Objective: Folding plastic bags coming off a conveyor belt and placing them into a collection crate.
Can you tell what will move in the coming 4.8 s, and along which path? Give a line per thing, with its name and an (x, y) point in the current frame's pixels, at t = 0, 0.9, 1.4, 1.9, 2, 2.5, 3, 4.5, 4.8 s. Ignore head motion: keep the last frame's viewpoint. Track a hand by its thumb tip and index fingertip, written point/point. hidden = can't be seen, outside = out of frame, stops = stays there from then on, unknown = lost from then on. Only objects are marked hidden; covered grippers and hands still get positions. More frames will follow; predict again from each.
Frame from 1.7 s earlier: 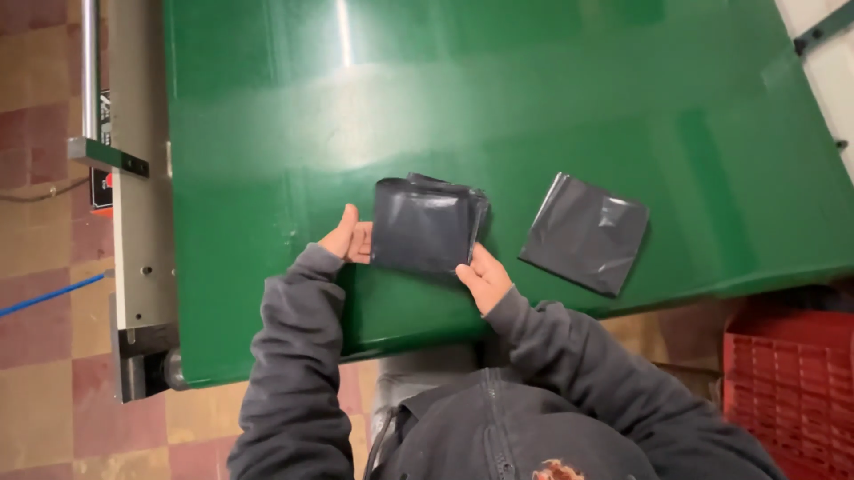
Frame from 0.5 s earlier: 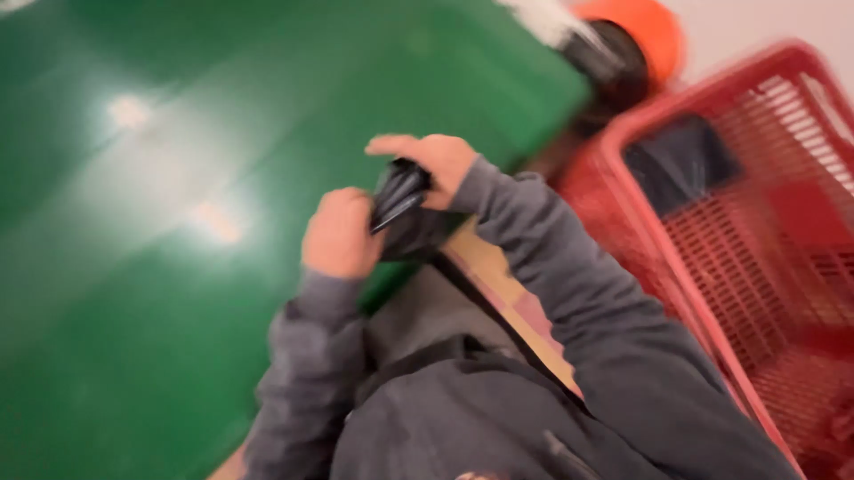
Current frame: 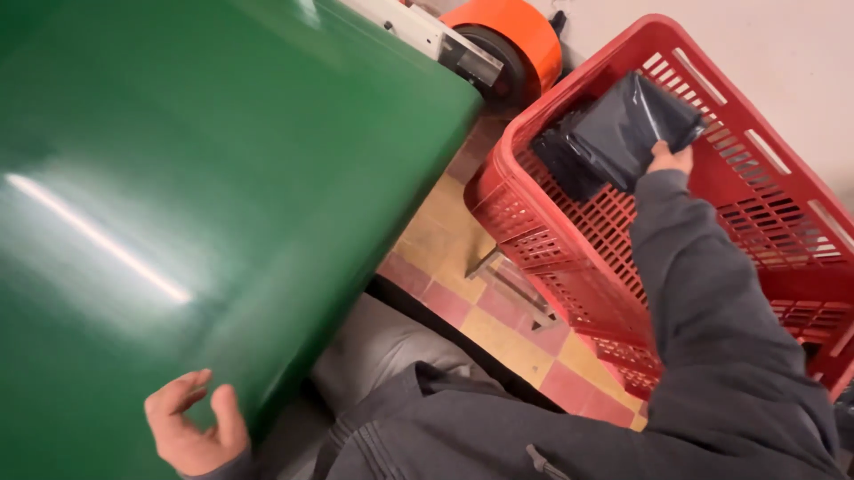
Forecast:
black plastic bag stack: (634, 129) (575, 143) stops
black plastic bag stack: hidden (145, 218) (181, 200) (99, 318) (104, 336) (196, 259) (146, 285) (150, 332) (150, 332)
left hand: (230, 384)/(203, 379) (347, 363)/(299, 331) (348, 303)/(285, 277) (206, 437)/(197, 421) (174, 408)/(171, 398) (118, 269)/(112, 275) (119, 299)/(178, 265) (209, 328)/(165, 326) (177, 453)/(94, 458)
right hand: (658, 134)/(675, 117) (361, 196)/(356, 153) (354, 152)/(372, 126) (389, 234)/(359, 214) (347, 240)/(325, 222) (200, 168)/(184, 134) (165, 183)/(154, 171) (325, 228)/(326, 212) (150, 384)/(130, 370)

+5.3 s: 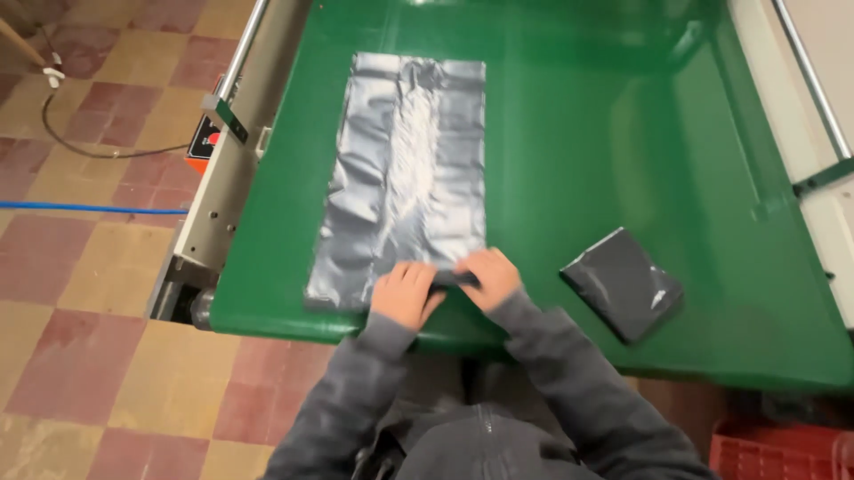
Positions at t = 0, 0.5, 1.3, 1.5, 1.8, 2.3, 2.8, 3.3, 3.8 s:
black plastic bag stack: (622, 284) (622, 284) (622, 284) (622, 284) (622, 284) (622, 284) (622, 284) (660, 290) (669, 307)
black plastic bag stack: (407, 180) (469, 219) (469, 213) (464, 233) (463, 231) (482, 256) (494, 254) (648, 289) (646, 302)
left hand: (434, 293)/(429, 268) (396, 200)/(395, 191) (420, 165)/(434, 177) (362, 180)/(415, 190) (403, 232)/(383, 202) (453, 265)/(460, 272) (477, 236)/(462, 226) (618, 257)/(595, 251) (632, 282)/(627, 261)
right hand: (462, 284)/(462, 267) (552, 212)/(560, 204) (510, 160)/(515, 149) (530, 206)/(526, 193) (523, 254)/(517, 247) (470, 312)/(458, 293) (505, 280)/(501, 273) (670, 294)/(720, 282) (663, 297)/(714, 257)

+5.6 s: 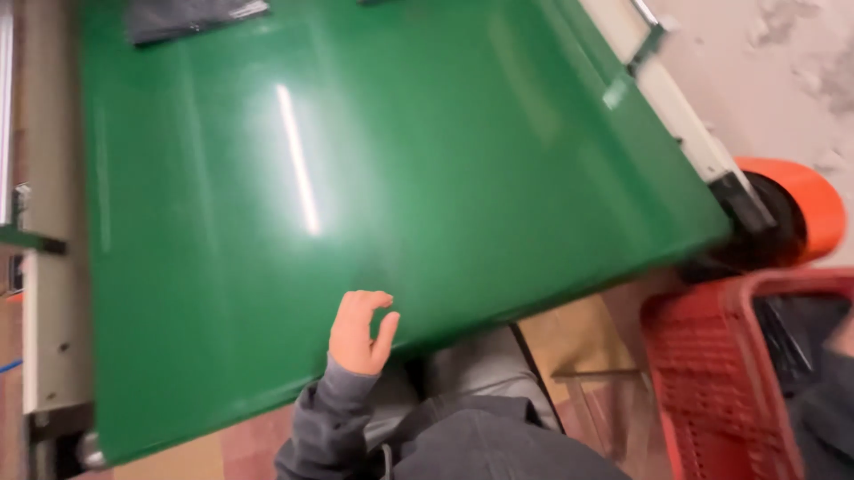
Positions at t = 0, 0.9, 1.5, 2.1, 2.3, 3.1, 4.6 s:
black plastic bag stack: hidden (491, 140) (497, 153) (463, 217) (461, 209) (441, 202) (464, 229)
left hand: (392, 314)/(385, 299) (448, 342)/(439, 295) (511, 307)/(495, 261) (392, 245)/(390, 235) (379, 167)/(375, 170) (363, 177)/(407, 181) (431, 230)/(440, 260)

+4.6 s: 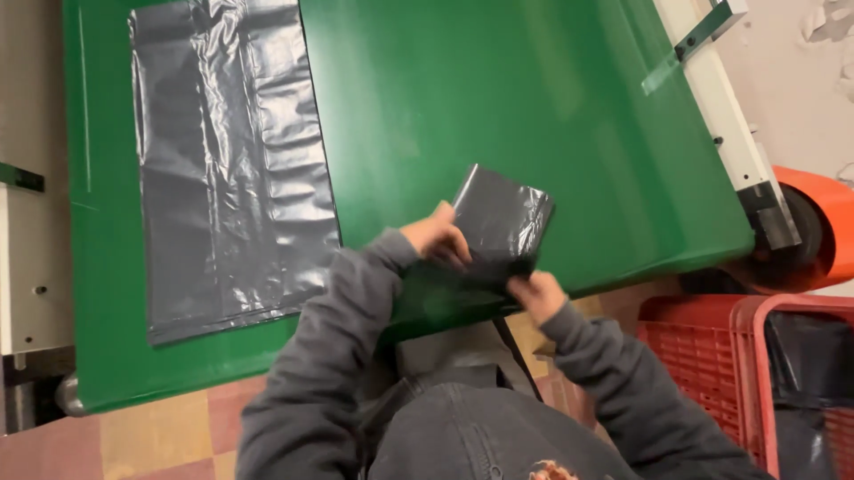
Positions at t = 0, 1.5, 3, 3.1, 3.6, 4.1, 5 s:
black plastic bag stack: (496, 227) (513, 233) stops
black plastic bag stack: (233, 167) (279, 254) (322, 234) (320, 231) (342, 235) (384, 227) (507, 221)
left hand: (462, 225)/(466, 256) (268, 419)/(262, 393) (180, 233)/(243, 219) (199, 240)/(223, 225) (315, 308)/(313, 299) (343, 221)/(325, 227) (492, 205)/(461, 197)
right hand: (512, 284)/(504, 278) (416, 335)/(405, 329) (393, 233)/(380, 228) (391, 233)/(381, 229) (340, 310)/(311, 282) (417, 228)/(403, 228) (538, 214)/(572, 187)

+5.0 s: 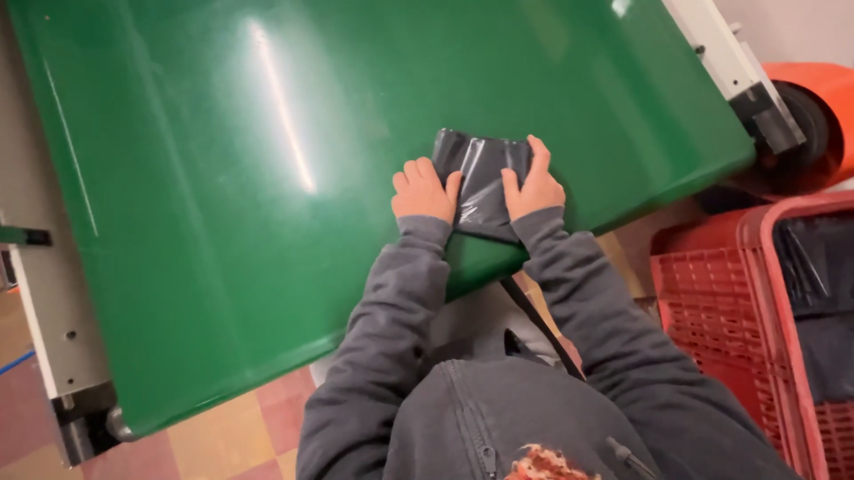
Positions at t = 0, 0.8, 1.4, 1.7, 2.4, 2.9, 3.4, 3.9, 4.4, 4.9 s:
black plastic bag stack: (483, 192) outside hidden hidden hidden hidden hidden hidden hidden hidden
black plastic bag stack: (480, 185) outside outside outside outside hidden hidden hidden hidden hidden
black plastic bag stack: hidden hidden hidden outside (488, 91) (485, 96) (435, 157) (446, 135) (434, 132) (433, 168)
left hand: (458, 173)/(427, 171) (560, 292)/(563, 268) (455, 276)/(442, 260) (497, 291)/(486, 258) (511, 290)/(491, 229) (466, 254)/(460, 234) (359, 214)/(352, 203) (364, 132)/(351, 131) (410, 131)/(411, 125) (333, 171)/(353, 162)
right hand: (507, 171)/(536, 137) outside outside unknown

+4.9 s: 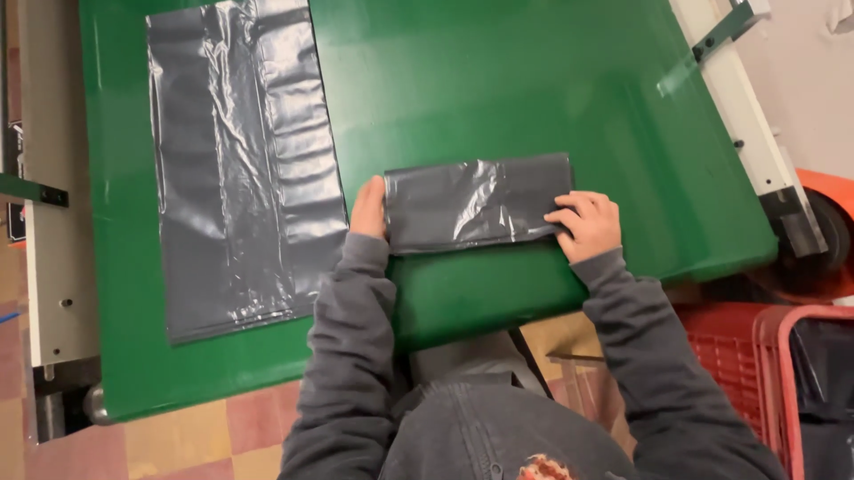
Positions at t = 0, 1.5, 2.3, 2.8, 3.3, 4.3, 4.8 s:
black plastic bag stack: (478, 204) (531, 197) (523, 221) stops
black plastic bag stack: (247, 167) (247, 167) (234, 180) (310, 251) (348, 194) (330, 239) (374, 253)
left hand: (374, 184)/(392, 179) (465, 213)/(449, 203) (315, 302)/(302, 289) (253, 388)/(247, 370) (235, 163)/(222, 161) (229, 278)/(204, 259) (348, 299)/(351, 296)
right hand: (562, 229)/(551, 219) (482, 216)/(480, 191) (344, 300)/(309, 270) (455, 296)/(442, 285) (356, 123)/(361, 89) (399, 240)/(382, 234) (380, 313)/(362, 303)

